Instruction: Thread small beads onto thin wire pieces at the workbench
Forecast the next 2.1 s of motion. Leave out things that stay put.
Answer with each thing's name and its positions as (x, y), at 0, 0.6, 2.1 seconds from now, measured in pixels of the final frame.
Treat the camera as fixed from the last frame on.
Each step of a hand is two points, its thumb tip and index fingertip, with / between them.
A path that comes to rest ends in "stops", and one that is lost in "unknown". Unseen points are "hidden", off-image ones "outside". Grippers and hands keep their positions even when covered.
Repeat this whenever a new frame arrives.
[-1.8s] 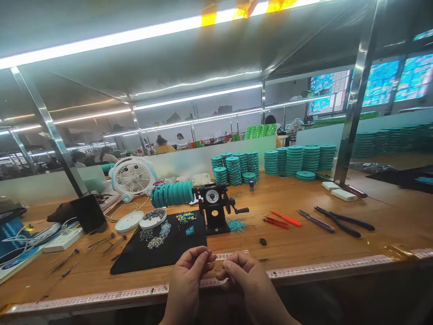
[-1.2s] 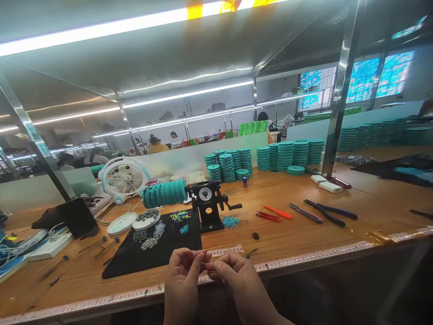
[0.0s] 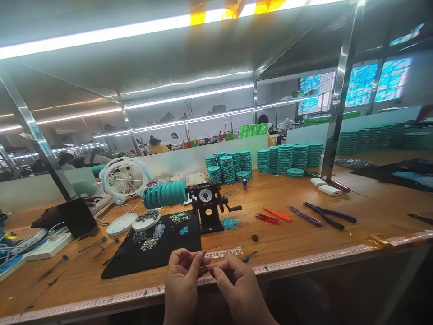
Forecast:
left hand: (204, 253)/(191, 255) (209, 263)/(201, 265) (206, 263)/(204, 262)
right hand: (213, 265)/(216, 280) (212, 262)/(216, 279) (217, 265)/(217, 262)

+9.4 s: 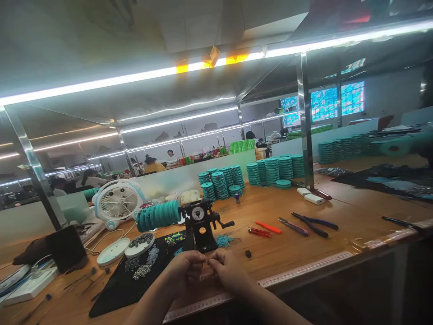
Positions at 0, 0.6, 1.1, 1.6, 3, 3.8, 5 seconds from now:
thin wire piece with beads: (207, 262) (205, 258) (202, 256) (204, 257) (205, 257) (206, 256) (207, 250)
left hand: (204, 259)/(196, 261) (207, 264)/(202, 265) (200, 260)/(195, 261) (200, 259)/(192, 260) (204, 263)/(202, 260) (203, 258)/(201, 259) (210, 254)/(205, 258)
right hand: (209, 260)/(212, 267) (207, 256)/(213, 271) (205, 256)/(200, 267) (208, 253)/(205, 267) (209, 257)/(206, 267) (210, 255)/(206, 265) (213, 255)/(210, 261)

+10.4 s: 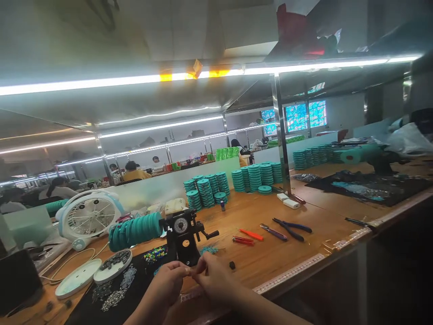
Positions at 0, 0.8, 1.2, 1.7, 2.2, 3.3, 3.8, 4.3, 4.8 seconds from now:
thin wire piece with beads: (191, 272) (193, 271) (185, 263) (187, 258) (188, 271) (184, 276) (186, 271) (186, 272) (186, 265)
right hand: (199, 275)/(199, 271) (199, 286)/(205, 297) (193, 271)/(187, 275) (191, 249)/(187, 252) (191, 279)/(189, 290) (184, 277)/(191, 280) (185, 273)/(191, 277) (191, 286)/(189, 297) (187, 251)/(183, 255)

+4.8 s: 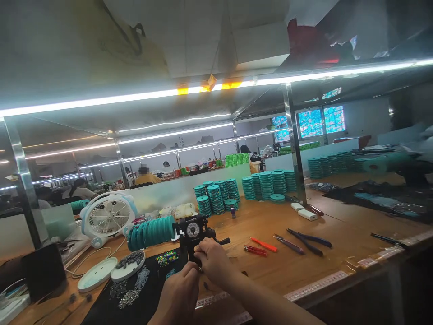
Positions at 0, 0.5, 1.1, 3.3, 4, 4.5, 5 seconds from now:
thin wire piece with beads: (200, 269) (198, 280) (198, 275) (197, 283) (196, 275) (199, 277) (198, 280)
left hand: (195, 280)/(201, 286) (199, 274)/(193, 280) (194, 276)/(193, 285) (197, 275)/(191, 284) (197, 275)/(199, 291) (196, 275)/(195, 284) unknown
right hand: (200, 255)/(196, 259) (202, 284)/(198, 296) (200, 258)/(200, 261) (201, 279)/(207, 283) (202, 281)/(198, 287) (205, 262)/(203, 266) (193, 281)/(199, 294)

